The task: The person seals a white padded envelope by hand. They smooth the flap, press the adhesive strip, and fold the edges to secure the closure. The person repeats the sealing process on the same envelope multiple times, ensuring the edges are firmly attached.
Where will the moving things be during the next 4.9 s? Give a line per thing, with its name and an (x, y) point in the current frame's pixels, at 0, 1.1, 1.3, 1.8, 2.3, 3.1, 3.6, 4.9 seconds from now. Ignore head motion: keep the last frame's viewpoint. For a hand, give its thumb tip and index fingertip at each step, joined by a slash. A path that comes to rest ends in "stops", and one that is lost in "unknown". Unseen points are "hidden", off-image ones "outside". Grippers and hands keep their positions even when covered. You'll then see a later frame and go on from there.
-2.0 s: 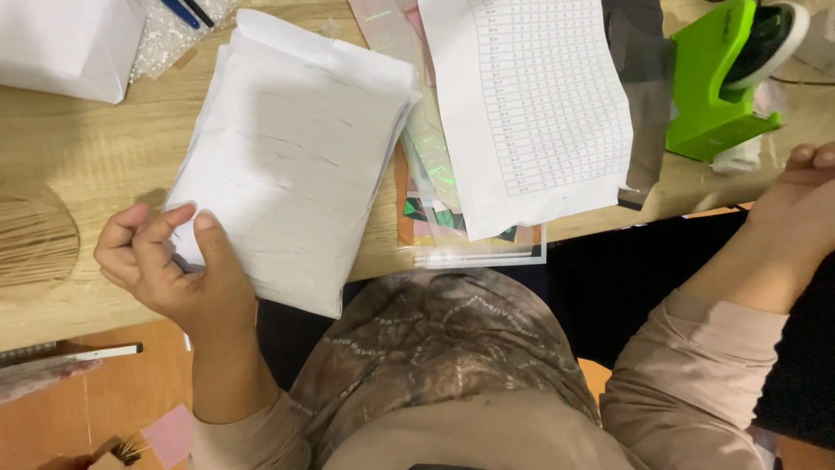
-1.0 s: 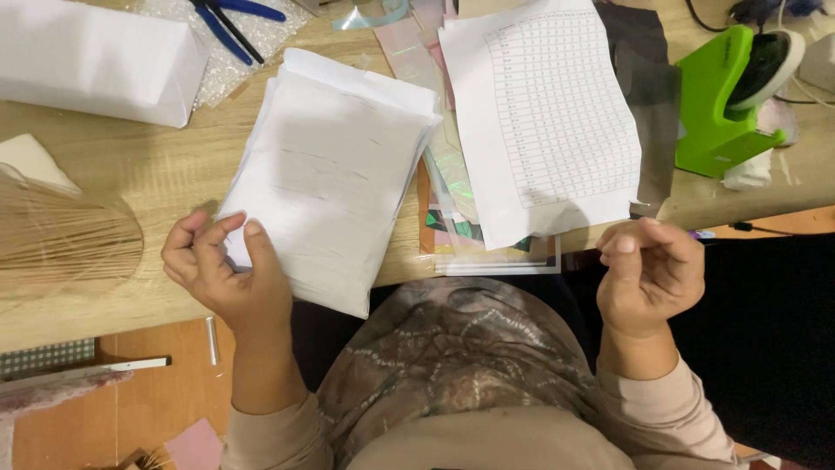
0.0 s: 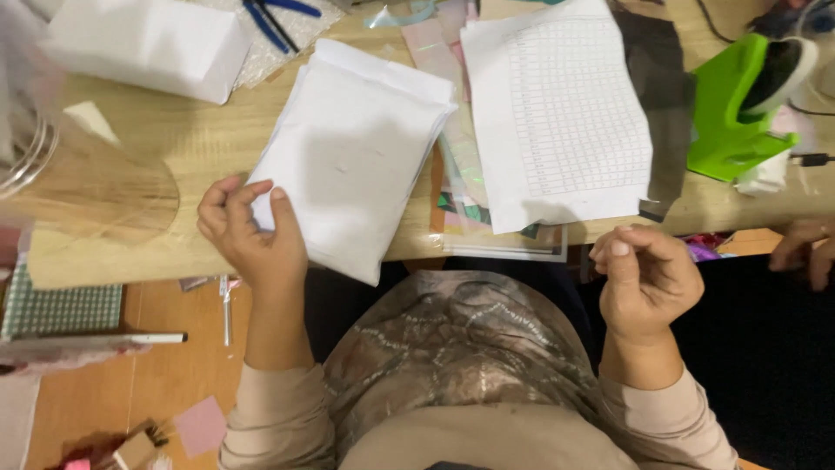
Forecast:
left hand: (275, 197)/(272, 189) (402, 276)/(389, 249) (391, 272)/(373, 241) (344, 257)/(343, 231) (341, 259)/(343, 231) (360, 264)/(347, 252) (340, 263)/(326, 244) (340, 256)/(340, 261)
right hand: (616, 240)/(618, 233) (428, 278)/(424, 233) (414, 273)/(405, 227) (403, 267)/(362, 238) (382, 278)/(354, 233) (398, 295)/(401, 259) (400, 279)/(407, 255) (385, 269)/(390, 255)

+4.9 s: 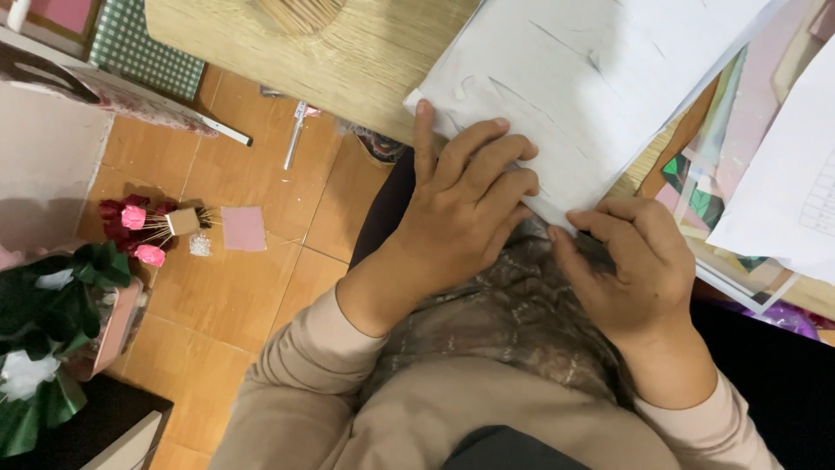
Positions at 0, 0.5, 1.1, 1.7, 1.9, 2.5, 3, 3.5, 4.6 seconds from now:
white padded envelope: (590, 72) (586, 70) (585, 69) (598, 59) (636, 54) (656, 31) (661, 80) (648, 86) (615, 72)
left hand: (530, 188)/(522, 192) (540, 189)/(543, 194) (531, 187)/(529, 207) (556, 168)/(577, 167) (521, 199)/(556, 159) (498, 190)/(540, 165) (592, 209)/(608, 203) (616, 238)/(645, 226) (577, 203)/(592, 203)
right hand: (559, 223)/(580, 212) (555, 226)/(570, 196) (553, 231)/(568, 216) (565, 247)/(609, 209) (585, 230)/(647, 203) (569, 238)/(649, 158) (610, 262)/(673, 196) (623, 246)/(658, 222) (601, 227)/(619, 206)

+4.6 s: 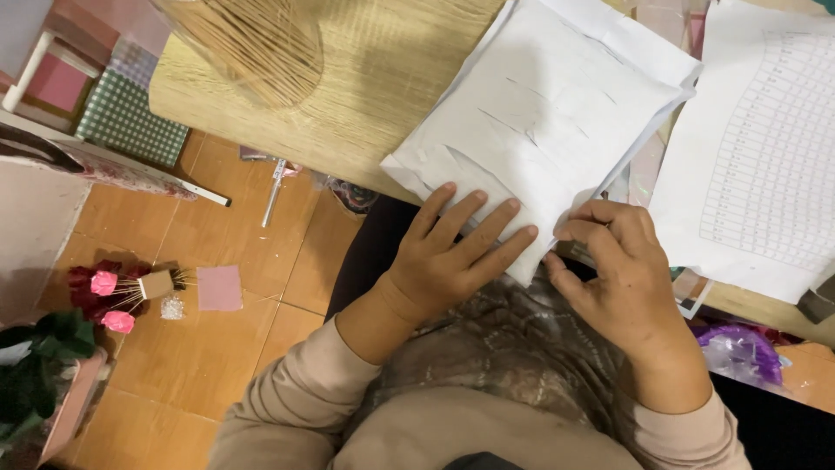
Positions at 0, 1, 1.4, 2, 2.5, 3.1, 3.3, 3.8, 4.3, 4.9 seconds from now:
left hand: (524, 230)/(534, 228) (525, 218)/(536, 214) (523, 216)/(531, 209) (516, 216)/(528, 203) stops
right hand: (550, 250)/(560, 232) (534, 255)/(548, 228) (530, 249)/(545, 224) (523, 248)/(537, 224) (523, 248)/(533, 226) (523, 249)/(536, 227) (524, 252)/(541, 233) (523, 250)/(531, 222) (520, 251)/(532, 221) (538, 238)/(541, 219)

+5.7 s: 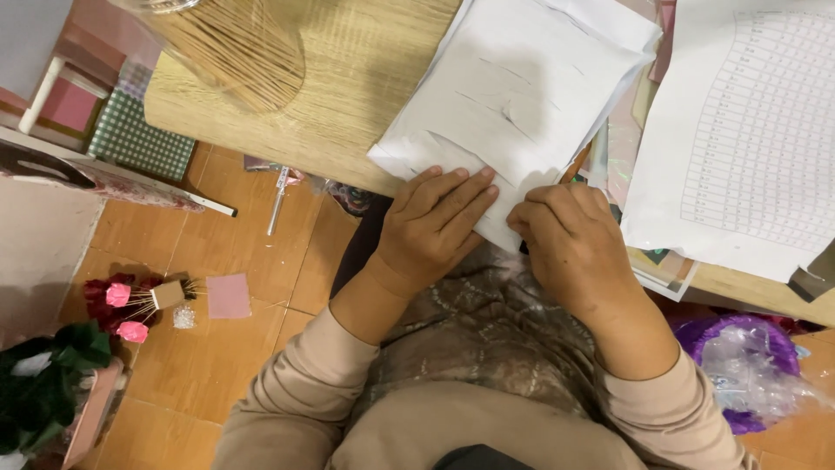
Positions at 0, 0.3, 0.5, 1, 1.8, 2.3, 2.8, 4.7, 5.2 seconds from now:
white padded envelope: (513, 111) (517, 111) (518, 109) (524, 110) (518, 111) (517, 110) (520, 106) (538, 100) (518, 104)
left hand: (490, 209)/(498, 187) (494, 212)/(500, 187) (498, 214)/(500, 188) (500, 214)/(504, 188) (536, 252)/(519, 188) (527, 244)/(518, 190) (528, 245)/(520, 188) (545, 241)/(532, 205) (525, 232)/(523, 214)
right hand: (516, 210)/(520, 213) (527, 220)/(528, 226) (534, 227)/(536, 231) (559, 243)/(560, 246) (552, 231)/(566, 229) (564, 215)/(561, 227) (577, 217)/(564, 219) unknown

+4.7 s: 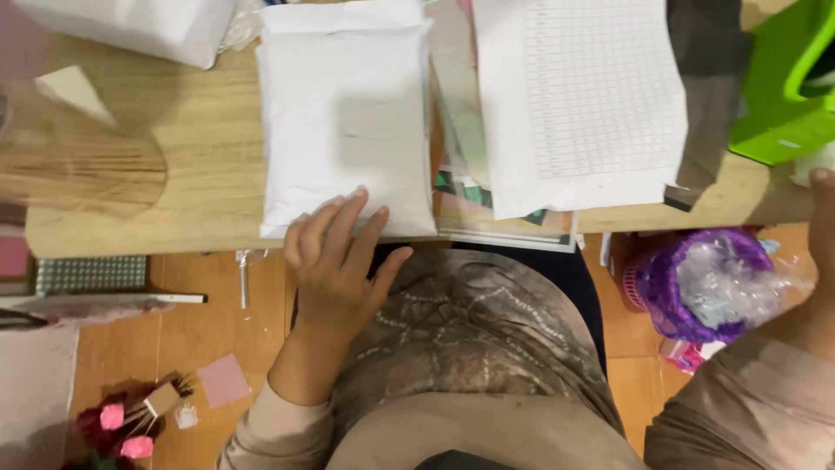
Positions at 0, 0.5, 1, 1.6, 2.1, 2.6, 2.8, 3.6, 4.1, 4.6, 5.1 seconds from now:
white padded envelope: (347, 125) (340, 132) (335, 135) (334, 133) (320, 138) (323, 142) (328, 144) (325, 140) (332, 142) (325, 150) (314, 165)
left hand: (409, 244)/(383, 216) (396, 240)/(386, 225) (380, 244)/(338, 206) (332, 242)/(306, 216) (318, 257)/(288, 240) (338, 258)/(315, 252) (369, 270)/(341, 256) (383, 259)/(356, 232) (367, 234)/(343, 229) (373, 242)/(358, 244) (410, 261)/(390, 235)

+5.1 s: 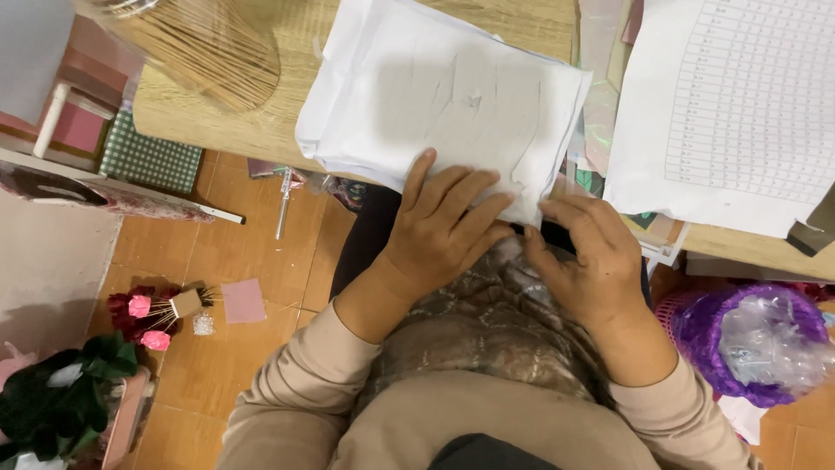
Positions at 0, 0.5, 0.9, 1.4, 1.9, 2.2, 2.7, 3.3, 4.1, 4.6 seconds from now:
left hand: (517, 228)/(506, 197) (520, 211)/(528, 182) (515, 212)/(526, 180) (523, 206)/(528, 174) (522, 204)/(523, 163) (519, 199)/(520, 160) (516, 198)/(518, 160) stops
right hand: (529, 223)/(538, 207) (536, 218)/(538, 215) (530, 222)/(536, 214) (538, 212)/(537, 202) (534, 211)/(543, 194) (533, 209)/(548, 191) (532, 212)/(536, 198) (532, 213)/(528, 194) stops

